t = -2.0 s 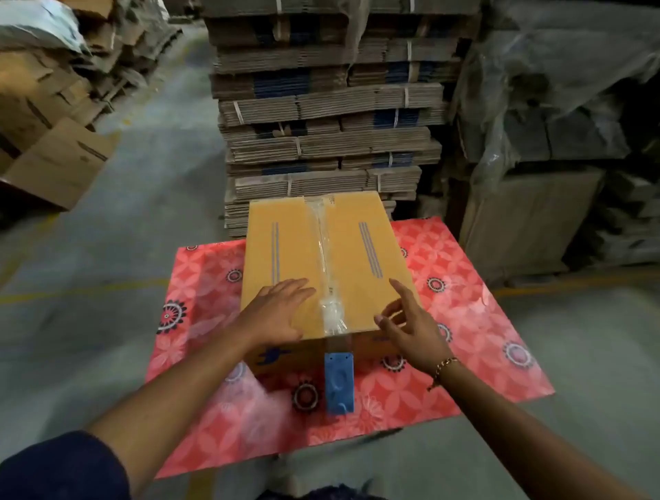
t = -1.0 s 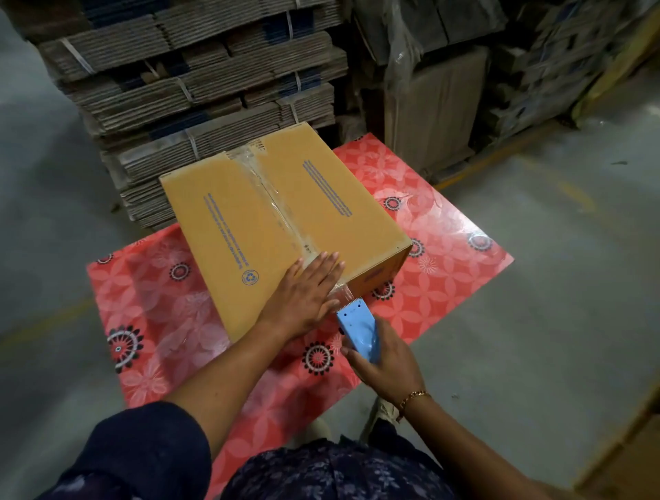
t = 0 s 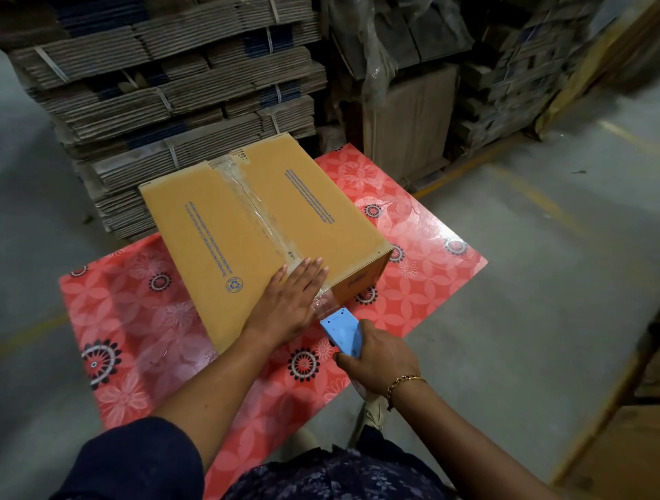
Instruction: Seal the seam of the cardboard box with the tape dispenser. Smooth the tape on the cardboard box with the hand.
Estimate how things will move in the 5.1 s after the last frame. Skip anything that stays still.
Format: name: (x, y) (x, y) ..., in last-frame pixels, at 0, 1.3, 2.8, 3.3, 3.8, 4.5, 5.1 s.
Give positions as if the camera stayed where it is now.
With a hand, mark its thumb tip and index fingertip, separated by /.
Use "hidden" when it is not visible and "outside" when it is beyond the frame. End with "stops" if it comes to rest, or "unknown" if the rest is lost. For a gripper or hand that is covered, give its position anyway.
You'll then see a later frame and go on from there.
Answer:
blue tape dispenser with clear tape roll: (345, 335) (327, 336) (337, 343) stops
left hand: (315, 300)/(320, 266) (309, 291)/(319, 259) (310, 296)/(318, 289) (311, 312)/(306, 302) (317, 290)/(301, 260) (322, 286)/(301, 260) (313, 300)/(300, 255)
right hand: (337, 351)/(360, 336) (337, 351)/(318, 332) (328, 288)/(330, 294) (327, 283)/(334, 290) (339, 276)/(345, 252) (321, 287)/(310, 248) (323, 285)/(310, 250)

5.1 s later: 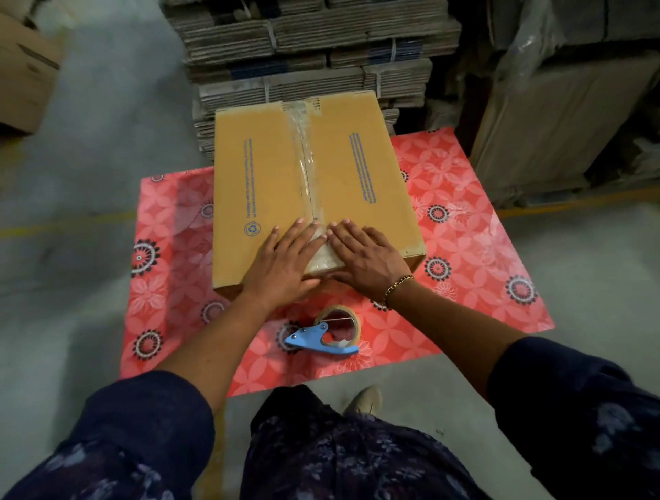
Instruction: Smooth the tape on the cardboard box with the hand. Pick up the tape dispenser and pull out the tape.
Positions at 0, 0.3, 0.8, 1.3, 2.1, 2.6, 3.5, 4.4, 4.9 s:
brown cardboard box: (309, 191) (309, 191) (309, 191) (299, 187) (258, 195) stops
blue tape dispenser with clear tape roll: (328, 333) (328, 333) (328, 333) (328, 333) (328, 333) (328, 328) (296, 150) (291, 138) (331, 198)
left hand: (316, 283)/(319, 234) (311, 286)/(311, 230) (305, 281)/(296, 228) (238, 229)/(205, 230) (271, 241)/(255, 217) (275, 263)/(269, 258) (295, 146)/(341, 157) (283, 135)/(331, 143) (319, 194)/(330, 191)
right hand: (328, 273)/(333, 233) (336, 276)/(333, 233) (335, 266)/(335, 225) (359, 227)/(388, 213) (365, 277)/(368, 299) (350, 324)/(358, 323) (393, 226)/(373, 233) (334, 227)/(329, 257) (361, 263)/(357, 287)

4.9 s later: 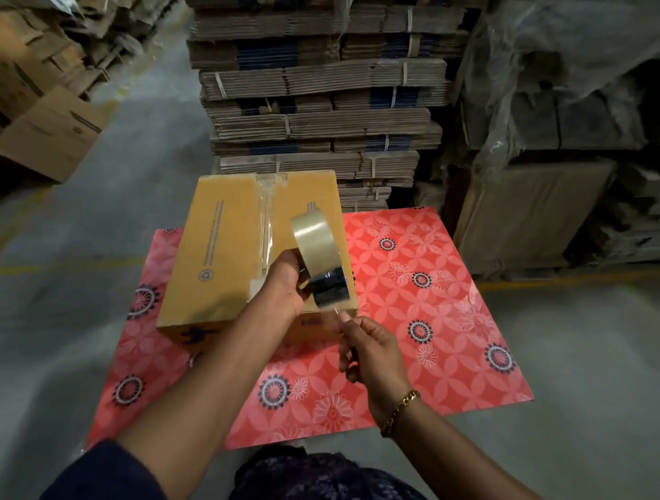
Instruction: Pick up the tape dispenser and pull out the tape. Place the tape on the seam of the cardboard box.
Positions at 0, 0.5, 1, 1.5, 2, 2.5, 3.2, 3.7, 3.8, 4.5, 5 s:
blue tape dispenser with clear tape roll: (320, 258) (330, 267) stops
left hand: (311, 254)/(320, 252) (315, 268)/(316, 266) (300, 292)/(299, 287) (321, 315)/(322, 305) (319, 315)/(320, 312) (315, 321)/(319, 315) (319, 313)/(307, 287) (325, 320)/(325, 312) (328, 316)/(326, 314) (329, 316)/(327, 313) (333, 312)/(325, 315)
right hand: (341, 315)/(336, 336) (338, 314)/(335, 329) (338, 313)/(337, 331) (338, 311)/(329, 326) (337, 308)/(328, 325) (358, 294)/(349, 306) (350, 314)/(348, 312) (350, 315)/(349, 314) (350, 314)/(348, 313) (354, 311)/(353, 315) (354, 312)/(352, 317)

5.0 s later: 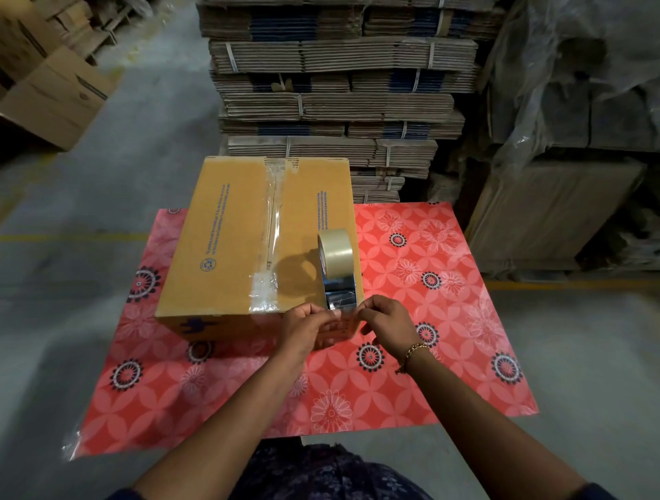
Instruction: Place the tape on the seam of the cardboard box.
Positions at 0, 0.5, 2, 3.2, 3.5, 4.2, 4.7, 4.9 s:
left hand: (339, 314)/(331, 317) (342, 312)/(319, 310) (342, 302)/(349, 322) (343, 313)/(344, 315) (340, 317)/(340, 316) (344, 312)/(344, 312) (345, 315)/(346, 312) (342, 315)/(340, 313)
right hand: (362, 315)/(359, 319) (361, 311)/(363, 314) (349, 302)/(350, 324) (360, 305)/(362, 311) (366, 310)/(363, 310) (367, 307)/(366, 304) (369, 310)/(363, 309) (366, 308)/(364, 309)

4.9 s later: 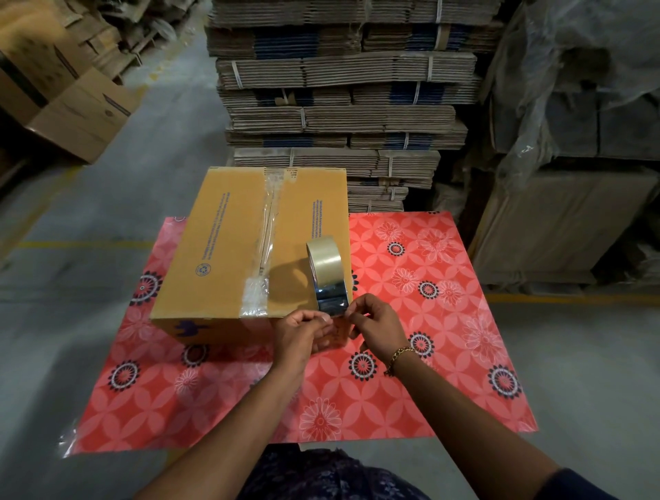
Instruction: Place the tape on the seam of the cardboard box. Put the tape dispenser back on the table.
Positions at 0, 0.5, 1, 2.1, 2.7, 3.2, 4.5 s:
blue tape dispenser with clear tape roll: (328, 273) (328, 273) (328, 273) (328, 273) (329, 269) (400, 273) (430, 283)
left hand: (329, 321)/(327, 319) (326, 319)/(320, 318) (325, 315)/(315, 319) (314, 323)/(310, 317) (314, 272)/(324, 272) (372, 265)/(375, 265) (380, 279)/(366, 287)
right hand: (353, 315)/(350, 315) (352, 315)/(350, 314) (348, 312)/(352, 312) (363, 309)/(356, 304) (320, 271)/(336, 263) (400, 274)/(402, 270) (437, 294)/(438, 297)

